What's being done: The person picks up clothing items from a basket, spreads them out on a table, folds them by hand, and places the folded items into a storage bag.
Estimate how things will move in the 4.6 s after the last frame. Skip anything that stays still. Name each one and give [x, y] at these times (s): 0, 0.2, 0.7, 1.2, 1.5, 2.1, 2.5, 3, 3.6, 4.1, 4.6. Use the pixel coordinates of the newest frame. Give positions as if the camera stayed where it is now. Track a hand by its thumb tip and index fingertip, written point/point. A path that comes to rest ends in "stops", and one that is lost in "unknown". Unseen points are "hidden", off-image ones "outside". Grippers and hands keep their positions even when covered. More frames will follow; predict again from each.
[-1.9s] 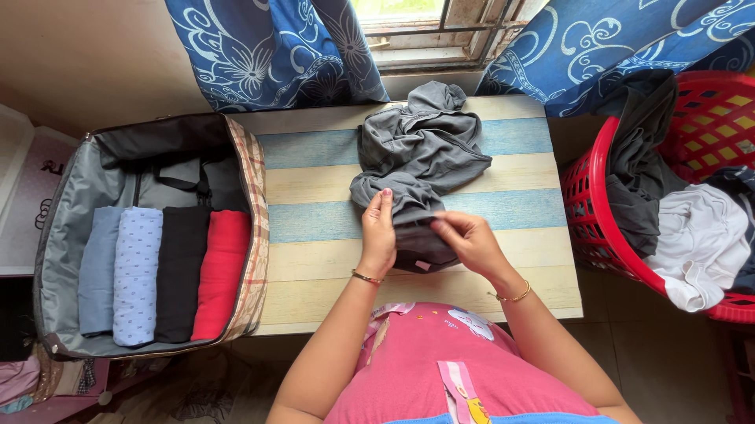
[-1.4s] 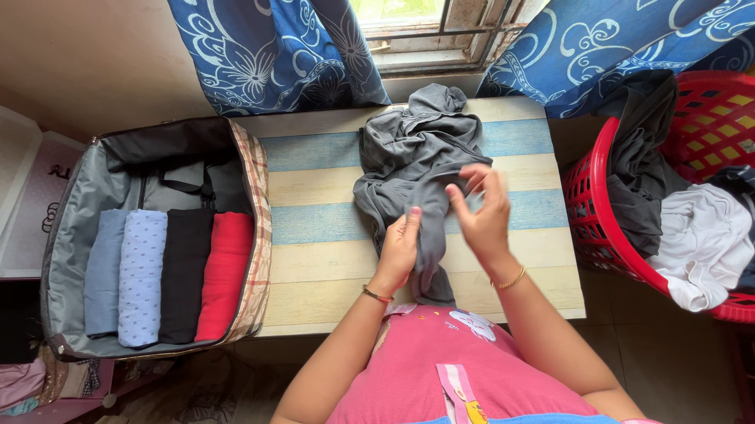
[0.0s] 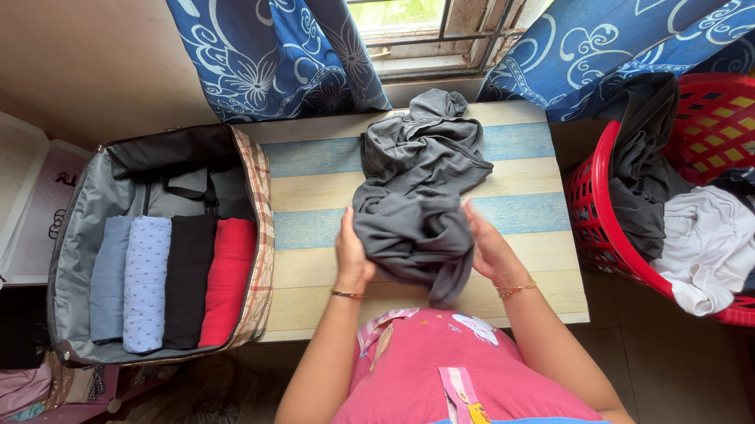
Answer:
dark gray Volcom T-shirt: [419, 198] [414, 210] [411, 190] [390, 206] [392, 199] [392, 200] [388, 204] [372, 247] [371, 225] [372, 217] [392, 220]
left hand: [348, 213]/[364, 210] [321, 214]/[322, 218] [408, 221]/[411, 218] [405, 198]/[412, 194] [410, 175]/[418, 170] [408, 174]/[416, 168] [402, 178]/[410, 172] [395, 173]/[404, 165] [391, 166]/[400, 156] [388, 173]/[398, 163] [404, 206]/[416, 194]
right hand: [462, 213]/[442, 215] [462, 221]/[451, 228] [462, 204]/[432, 214] [382, 283]/[380, 281] [403, 239]/[415, 207] [401, 244]/[400, 232] [395, 328]/[376, 321] [390, 302]/[406, 299] [383, 310]/[384, 297] [375, 361]/[360, 354] [373, 201]/[358, 190]

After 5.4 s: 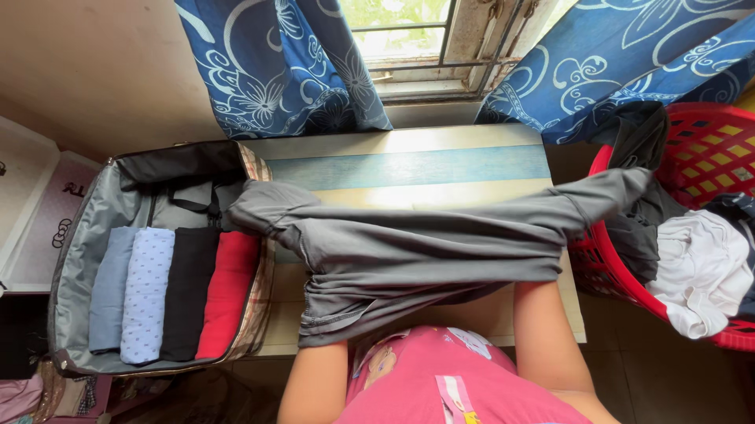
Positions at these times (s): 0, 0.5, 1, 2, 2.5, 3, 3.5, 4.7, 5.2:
dark gray Volcom T-shirt: [425, 250] [434, 251] [427, 248] [420, 240] [414, 244] [413, 238] [409, 233] [407, 250] [408, 251]
left hand: [343, 235]/[358, 222] [339, 234]/[355, 219] [347, 217]/[362, 202] [374, 222]/[401, 205] [373, 219]/[375, 204] [315, 195]/[363, 188] [318, 188]/[346, 178] [339, 236]/[308, 251] [356, 229]/[343, 219]
right hand: [543, 185]/[527, 167] [560, 184]/[545, 165] [532, 166]/[513, 150] [493, 194]/[453, 199] [480, 207]/[457, 206] [500, 174]/[460, 173] [503, 180]/[474, 175] [496, 207]/[507, 199] [457, 228]/[458, 215]

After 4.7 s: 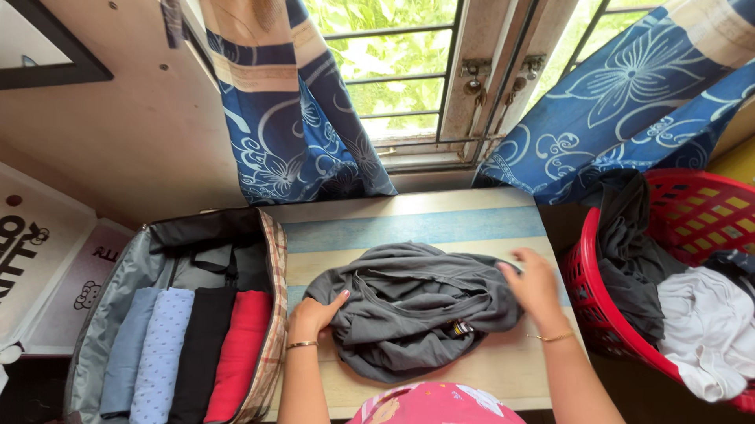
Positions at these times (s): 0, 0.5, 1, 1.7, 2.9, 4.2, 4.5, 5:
dark gray Volcom T-shirt: [413, 309] [415, 310] [417, 300] [420, 293] [429, 261] [484, 219] [596, 272] [427, 299]
left hand: [347, 295]/[317, 309] [364, 287]/[352, 278] [351, 244]/[342, 256] [340, 240]/[336, 238] [307, 215]/[311, 201] [341, 238]/[322, 241] outside/[365, 422] [344, 337]/[351, 336]
right hand: [497, 267]/[508, 259] [462, 287]/[462, 274] [490, 249]/[488, 245] [540, 237]/[536, 240] [608, 174]/[580, 164] outside/[728, 101] [563, 172]/[550, 140] [325, 193]/[316, 168]

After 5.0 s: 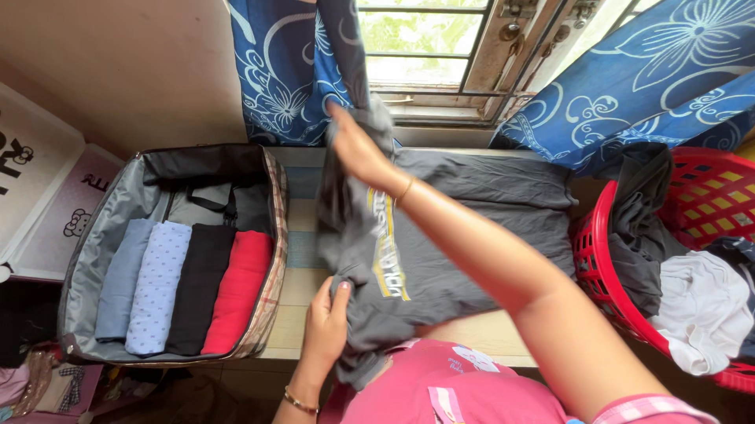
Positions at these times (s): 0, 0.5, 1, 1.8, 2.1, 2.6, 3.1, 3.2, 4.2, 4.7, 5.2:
dark gray Volcom T-shirt: [436, 253] [441, 243] [445, 244] [452, 261] [457, 257] [448, 248] [437, 249] [437, 249] [434, 255] [434, 256] [433, 262]
left hand: [349, 284]/[356, 283] [338, 279]/[323, 254] [334, 304]/[341, 286] [409, 196]/[407, 180] [333, 144]/[331, 143] [359, 190]/[324, 162] [297, 154]/[296, 151] [294, 151]/[292, 142] [296, 176]/[294, 174] [296, 189]/[293, 184] [308, 168]/[308, 153]
right hand: [338, 134]/[329, 105] [502, 251]/[507, 248] [572, 275]/[577, 267] [571, 228]/[569, 224] [591, 187]/[585, 184] [564, 192]/[568, 175] [575, 192]/[589, 181] [571, 185]/[585, 174] [316, 305]/[317, 281] [303, 322]/[302, 311] [415, 243]/[408, 227]

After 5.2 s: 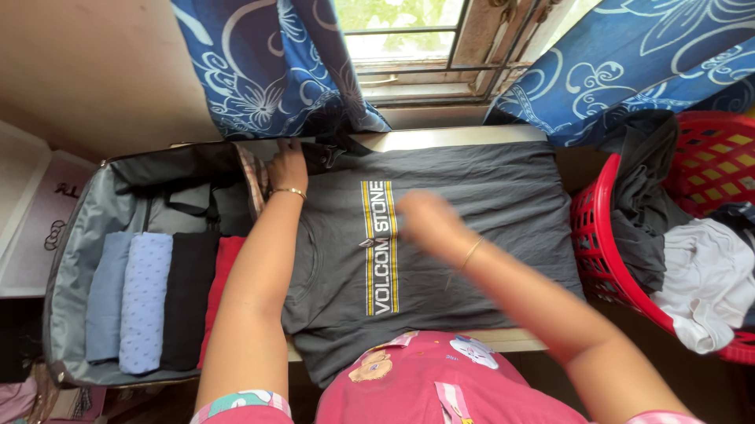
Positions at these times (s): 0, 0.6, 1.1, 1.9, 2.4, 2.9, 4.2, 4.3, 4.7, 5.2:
dark gray Volcom T-shirt: [431, 245] [441, 225] [439, 215] [442, 220] [437, 217] [434, 214] [436, 215] [436, 214] [436, 212] [435, 235]
left hand: [294, 157]/[292, 140] [301, 130]/[294, 125] [284, 126]/[280, 125] [292, 135]/[286, 128] [314, 136]/[302, 125] [309, 114]/[311, 115] [289, 133]/[293, 123] [289, 132]/[295, 122] [287, 147]/[295, 135] [299, 204]/[295, 195]
right hand: [411, 231]/[403, 215] [569, 128]/[563, 124] [595, 130]/[592, 129] [598, 138]/[601, 126] [550, 121]/[558, 125] [578, 126]/[569, 128] [626, 114]/[619, 96] [620, 119]/[615, 105] [624, 123]/[626, 121] [603, 159]/[606, 161]

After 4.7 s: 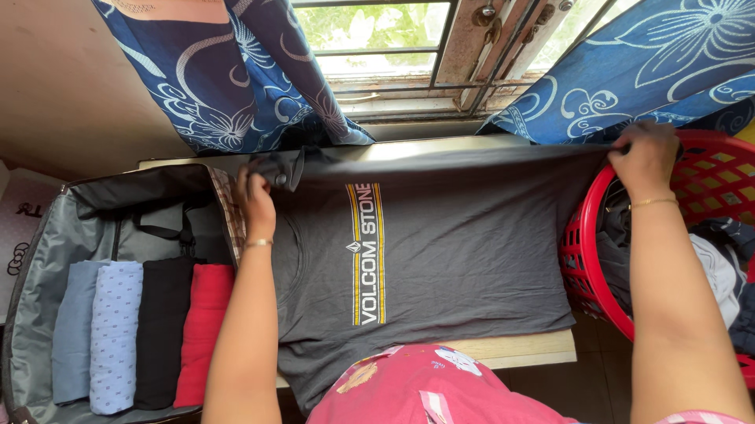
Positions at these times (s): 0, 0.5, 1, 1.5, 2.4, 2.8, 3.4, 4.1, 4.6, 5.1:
dark gray Volcom T-shirt: [419, 245] [418, 270] [418, 272] [417, 264] [411, 258] [408, 265] [415, 263] [409, 254] [409, 254] [405, 258]
left hand: [258, 178]/[266, 164] [272, 240]/[267, 229] [272, 223]/[273, 214] [272, 178]/[264, 180] [347, 225]/[350, 217] [353, 219]/[336, 226] [271, 191]/[268, 189] [414, 188]/[404, 186] [402, 168]/[394, 170] [333, 220]/[332, 215]
right hand: [616, 150]/[619, 149] [593, 190]/[597, 190] [553, 192]/[554, 191] [564, 174]/[568, 183] [511, 224]/[511, 219] [538, 230]/[536, 219] [561, 238]/[564, 234] [542, 175]/[547, 188] [580, 178]/[577, 184] [504, 188]/[507, 175]

